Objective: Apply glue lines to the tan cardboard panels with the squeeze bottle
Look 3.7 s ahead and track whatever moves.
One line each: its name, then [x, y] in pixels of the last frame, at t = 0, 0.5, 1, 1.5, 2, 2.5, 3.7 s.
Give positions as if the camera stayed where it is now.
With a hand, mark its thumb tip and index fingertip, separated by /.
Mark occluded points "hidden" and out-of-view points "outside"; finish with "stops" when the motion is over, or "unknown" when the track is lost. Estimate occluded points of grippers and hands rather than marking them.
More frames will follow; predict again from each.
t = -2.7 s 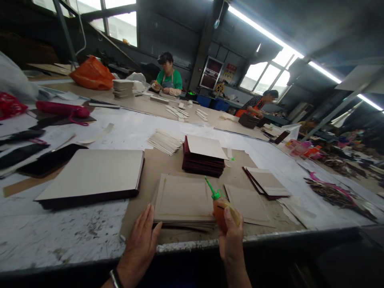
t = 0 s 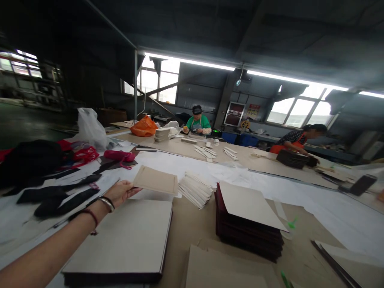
glue squeeze bottle with green nozzle: hidden outside [232, 285] [228, 279] outside outside outside
tan cardboard panel: [156, 180] [150, 187] stops
left hand: [138, 180]/[139, 182] [138, 179]/[133, 185] outside outside outside outside outside

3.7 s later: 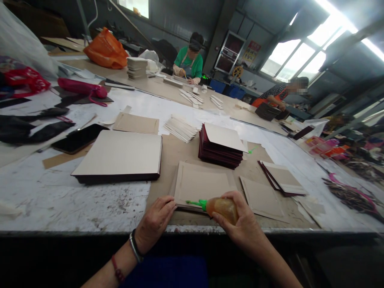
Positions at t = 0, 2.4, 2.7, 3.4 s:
glue squeeze bottle with green nozzle: [221, 209] [254, 185] [261, 196] [271, 212]
right hand: [216, 210]/[221, 201] [250, 186]/[257, 182] [256, 197]/[261, 192] [270, 210]/[273, 206]

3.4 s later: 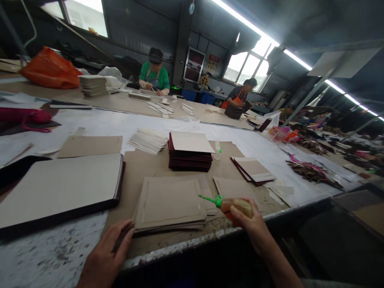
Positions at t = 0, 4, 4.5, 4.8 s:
glue squeeze bottle with green nozzle: [235, 208] [251, 236] [172, 196] [169, 189]
right hand: [232, 207]/[238, 201] [254, 234]/[252, 227] [164, 200]/[177, 187] [161, 192]/[174, 182]

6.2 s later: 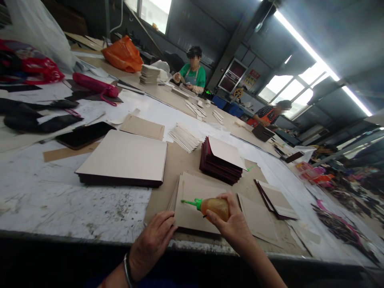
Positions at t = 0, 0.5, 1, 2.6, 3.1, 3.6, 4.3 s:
glue squeeze bottle with green nozzle: [214, 209] [217, 226] [227, 237] [260, 220] [254, 208] [264, 230] [265, 236]
right hand: [208, 210]/[216, 201] [212, 229]/[219, 217] [221, 238]/[228, 227] [255, 220]/[262, 216] [249, 208]/[257, 204] [259, 230]/[265, 225] [260, 236]/[266, 230]

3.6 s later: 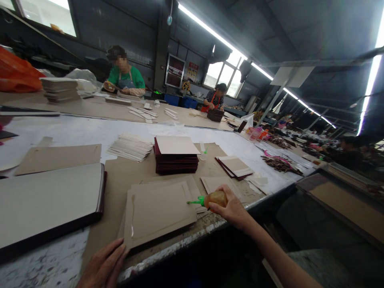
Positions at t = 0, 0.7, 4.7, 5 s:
tan cardboard panel: [160, 210] [160, 210] hidden [316, 263]
left hand: [119, 262]/[127, 246] [112, 272]/[127, 250] unknown

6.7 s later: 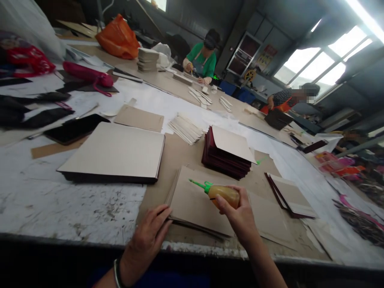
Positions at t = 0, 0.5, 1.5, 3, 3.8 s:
glue squeeze bottle with green nozzle: [223, 196] [214, 182] [216, 195] [218, 226] [246, 246]
right hand: [218, 194]/[227, 188] [208, 182]/[218, 177] [210, 196]/[218, 189] [210, 226]/[219, 215] [241, 247]/[248, 235]

